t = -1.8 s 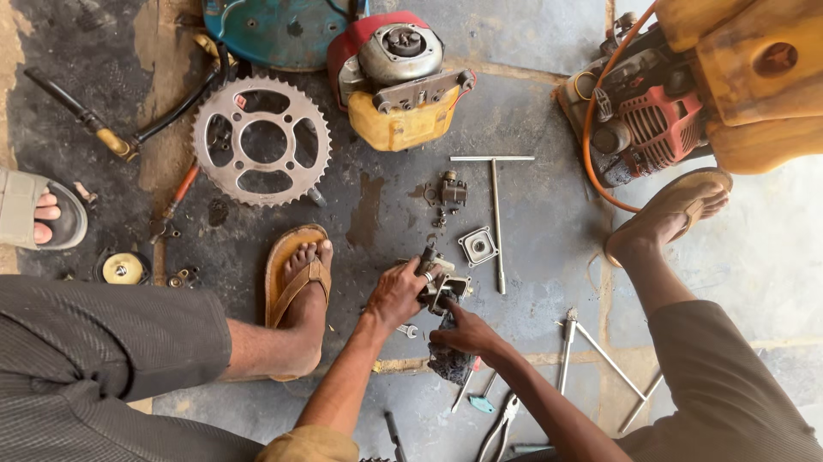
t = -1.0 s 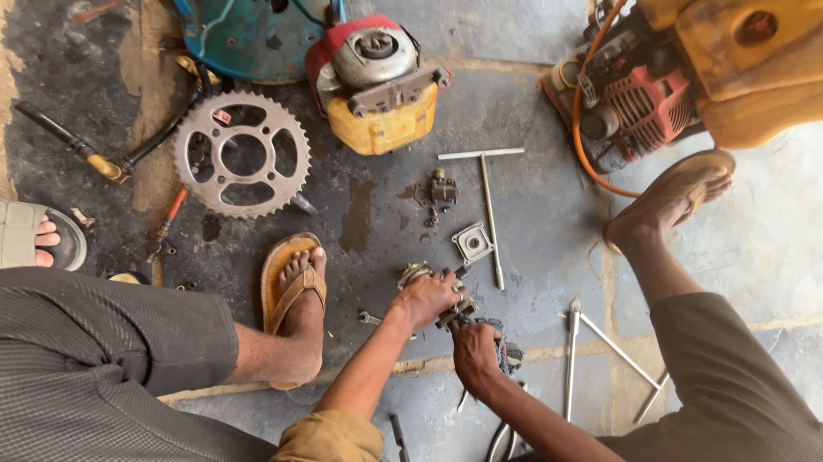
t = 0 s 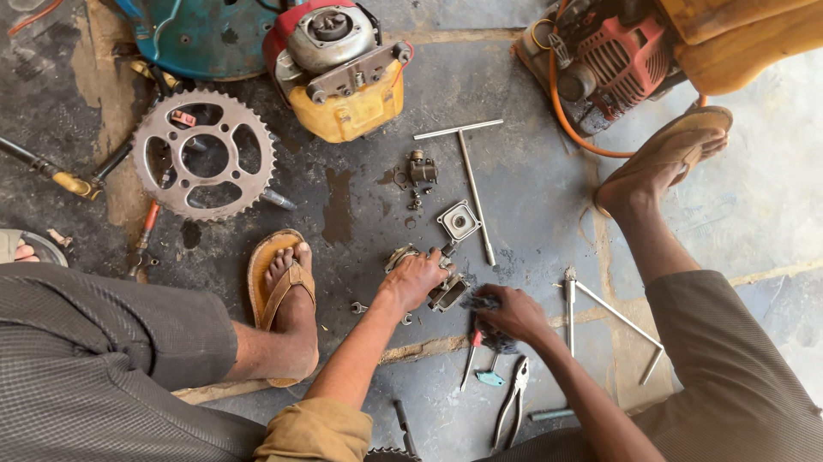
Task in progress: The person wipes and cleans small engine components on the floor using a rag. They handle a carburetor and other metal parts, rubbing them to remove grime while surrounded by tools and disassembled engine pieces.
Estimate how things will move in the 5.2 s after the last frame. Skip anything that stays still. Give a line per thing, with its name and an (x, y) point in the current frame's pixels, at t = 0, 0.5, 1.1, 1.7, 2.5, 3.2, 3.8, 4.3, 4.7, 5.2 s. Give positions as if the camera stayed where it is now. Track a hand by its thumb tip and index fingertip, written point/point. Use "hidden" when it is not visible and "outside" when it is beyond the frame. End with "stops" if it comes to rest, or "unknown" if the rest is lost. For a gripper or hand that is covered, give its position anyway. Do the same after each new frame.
dirty blue-grey rag: (492, 326) (478, 311) (465, 350) (478, 300) (465, 304) (466, 296) (478, 301) (466, 345) (502, 323) (467, 297)
right hand: (480, 315)/(478, 295) (472, 322)/(444, 295) (447, 339)/(440, 297) (468, 323)/(459, 286) (470, 319)/(468, 300) (455, 300)/(452, 300) (469, 316)/(449, 284) (463, 329)/(446, 292) (481, 314)/(487, 300) (460, 319)/(449, 297)

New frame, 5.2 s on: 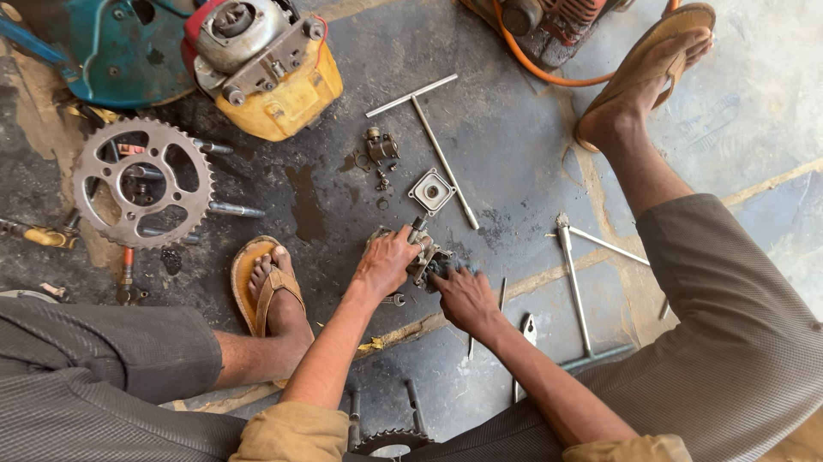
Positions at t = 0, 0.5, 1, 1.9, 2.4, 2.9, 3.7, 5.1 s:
metal pump housing: (409, 253) (407, 252) (406, 251) (412, 248) (409, 254) (409, 252) (421, 81) (57, 103)
dirty blue-grey rag: (450, 269) (441, 273) (460, 273) (453, 305) (491, 250) (436, 270) (465, 113) (73, 95)
left hand: (396, 254)/(426, 239) (397, 254)/(427, 238) (393, 254)/(423, 236) (396, 251)/(427, 234) (391, 250)/(426, 234) (395, 250)/(423, 236) (407, 90)/(428, 24) (54, 113)/(60, 84)
right hand: (445, 293)/(432, 273) (435, 268)/(430, 265) (454, 287)/(430, 266) (428, 294)/(420, 270) (462, 233)/(475, 241) (421, 291)/(441, 251) (436, 166)/(449, 68) (67, 136)/(50, 67)

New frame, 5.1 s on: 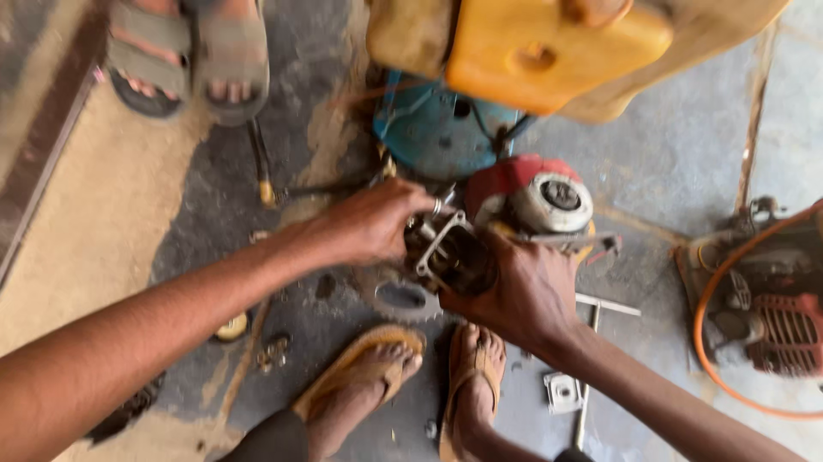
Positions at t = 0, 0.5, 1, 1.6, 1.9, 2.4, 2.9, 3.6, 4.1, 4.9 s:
metal pump housing: (445, 246) (450, 245) (436, 249) (428, 235) (432, 239) (429, 247) (424, 241) (428, 242) (426, 245) (429, 250)
dirty blue-grey rag: (478, 269) (492, 271) (477, 314) (606, 299) (570, 285) (517, 263) (470, 244) (470, 251) (464, 296) (466, 288)
left hand: (425, 238)/(446, 222) (457, 308)/(445, 198) (452, 302)/(454, 212) (433, 290)/(450, 200) (438, 290)/(453, 204) (435, 296)/(460, 219) (437, 293)/(461, 225) (426, 290)/(462, 222) (439, 286)/(463, 227) (430, 299)/(464, 231)
right hand: (448, 292)/(474, 233) (439, 283)/(479, 247) (449, 301)/(466, 244) (628, 265)/(619, 246) (483, 310)/(481, 289) (474, 300)/(475, 286) (450, 300)/(438, 273) (454, 305)/(443, 269) (455, 335)/(444, 284) (461, 320)/(449, 288)

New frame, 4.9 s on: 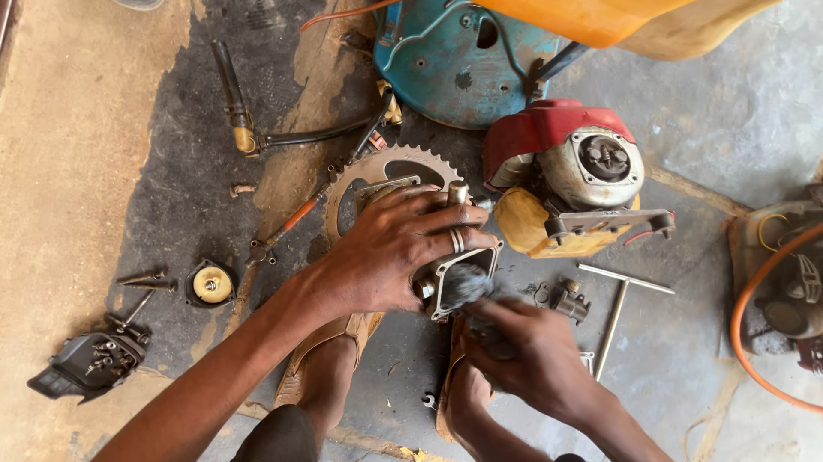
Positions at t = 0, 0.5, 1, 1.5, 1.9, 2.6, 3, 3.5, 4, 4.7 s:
dirty blue-grey rag: (484, 311) (593, 347) (493, 272) (474, 279) (482, 281) (501, 282) (475, 272) (469, 275) (466, 279) (464, 284)
right hand: (473, 348)/(463, 308) (609, 336)/(628, 304) (475, 313)/(463, 289) (471, 317)/(458, 281) (481, 289)/(487, 272) (506, 305)/(505, 281) (459, 309)/(451, 284) (468, 319)/(447, 296) (489, 306)/(439, 281) (471, 308)/(436, 285)

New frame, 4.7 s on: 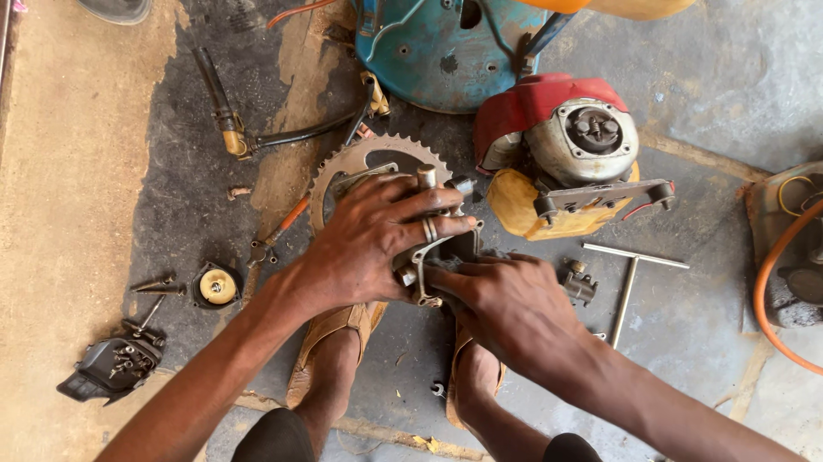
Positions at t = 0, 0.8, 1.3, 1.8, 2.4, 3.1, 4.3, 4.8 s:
metal pump housing: (423, 241) (422, 234) (421, 232) (426, 235) (424, 231) (428, 223) (405, 226) (418, 222)
dirty blue-grey rag: (450, 269) (449, 258) (448, 264) (558, 291) (504, 241) (459, 266) (477, 256) (447, 242)
left hand: (428, 311)/(473, 227) (429, 302)/(473, 218) (438, 294)/(470, 219) (444, 292)/(474, 220) (442, 288)/(472, 214) (442, 286)/(465, 196) (382, 267)/(362, 163) (388, 264)/(376, 173)
right hand: (458, 294)/(422, 272) (445, 301)/(442, 285) (446, 291)/(445, 288) (537, 310)/(528, 285) (464, 252)/(461, 241) (463, 290)/(452, 258) (437, 296)/(447, 264) (417, 297)/(408, 264)

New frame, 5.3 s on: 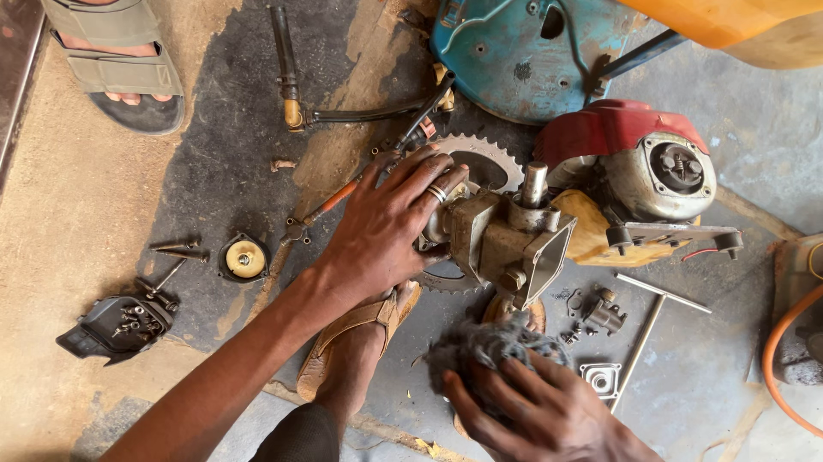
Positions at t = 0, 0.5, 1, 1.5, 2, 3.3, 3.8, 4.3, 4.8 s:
metal pump housing: (495, 237) (486, 237) (504, 235) (501, 240) (489, 233) (479, 225) (538, 223) (535, 192) (527, 184)
dirty blue-grey rag: (491, 353) (459, 291) (435, 228) (475, 324) (447, 282) hidden (506, 354) (538, 277) (535, 275)
left hand: (447, 263)/(456, 173) (444, 261)/(446, 168) (448, 233)/(455, 162) (457, 274)/(474, 173) (438, 248)/(446, 172) (537, 263)/(619, 241) (554, 289)/(580, 173) (580, 246)/(553, 128) (589, 213)/(535, 120)
right hand: (481, 390)/(462, 376) (434, 331)/(406, 300) (436, 302)/(396, 266) (470, 401)/(429, 364) (429, 327)/(394, 300) (457, 380)/(437, 359) (528, 365)/(499, 330) (524, 251)/(523, 236) (508, 302)/(510, 277)

